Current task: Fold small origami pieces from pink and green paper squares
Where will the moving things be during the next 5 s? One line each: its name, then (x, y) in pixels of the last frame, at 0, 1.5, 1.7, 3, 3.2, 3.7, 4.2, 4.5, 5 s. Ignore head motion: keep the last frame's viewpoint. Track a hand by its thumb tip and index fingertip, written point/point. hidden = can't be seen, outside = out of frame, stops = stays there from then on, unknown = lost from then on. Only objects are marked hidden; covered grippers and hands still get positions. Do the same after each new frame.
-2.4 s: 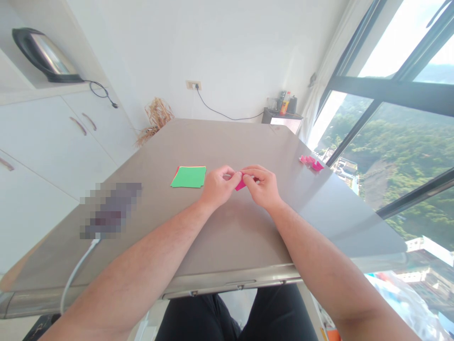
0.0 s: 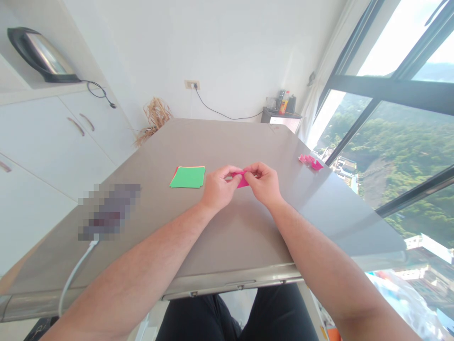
left hand: (240, 176)/(243, 173) (238, 171)/(238, 171) (239, 178)/(238, 182) (238, 181)/(235, 184) (241, 177)/(239, 178) (242, 174)/(241, 176) (242, 172)/(240, 172) stops
right hand: (247, 175)/(245, 174) (239, 178)/(240, 183) (241, 180)/(244, 185) (242, 177)/(246, 182) (242, 176)/(247, 180) (244, 179)/(244, 180) (245, 176)/(243, 176) stops

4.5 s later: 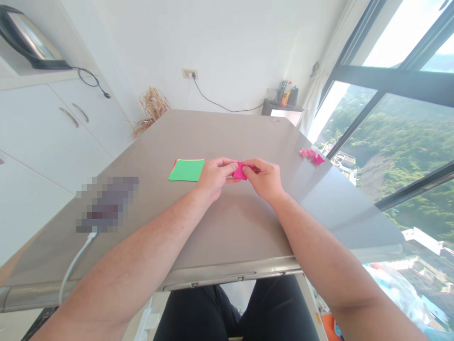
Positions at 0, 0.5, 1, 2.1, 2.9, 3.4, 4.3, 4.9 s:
pink origami paper: (240, 171) (239, 172) (239, 172) (239, 176) (238, 171) (238, 169) (239, 162) (235, 157)
right hand: (246, 169)/(240, 167) (246, 170)/(240, 168) (245, 169)/(240, 167) (241, 176)/(242, 178) (240, 167)/(247, 170) (241, 169)/(244, 170) (240, 171)/(242, 162) (244, 165)/(240, 169)

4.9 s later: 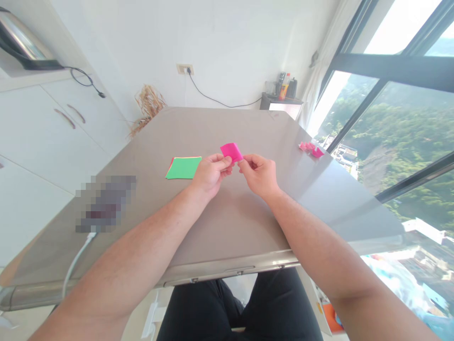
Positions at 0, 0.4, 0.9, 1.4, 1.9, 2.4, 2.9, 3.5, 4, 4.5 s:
pink origami paper: (231, 152) (232, 152) (233, 153) (231, 151) (232, 152) (235, 154) (236, 155) (237, 156) (234, 162) (234, 163)
left hand: (234, 158)/(228, 163) (236, 158)/(230, 163) (235, 159)/(230, 164) (234, 157)/(230, 162) (235, 158)/(230, 164) (238, 159)/(233, 165) (237, 160)/(232, 166) (238, 160)/(232, 168) (240, 161)/(239, 161) (239, 160)/(236, 163)

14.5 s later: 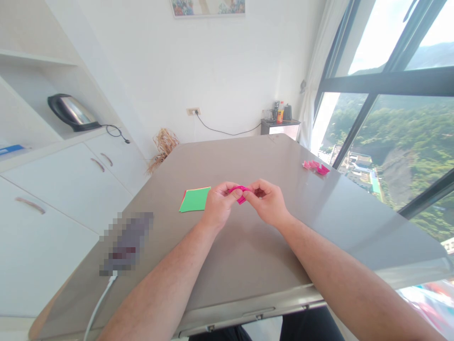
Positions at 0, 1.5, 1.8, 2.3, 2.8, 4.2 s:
left hand: (244, 189)/(243, 191) (246, 190)/(245, 193) (245, 188)/(244, 191) (244, 188)/(243, 193) (245, 190)/(244, 193) (246, 194)/(244, 181)

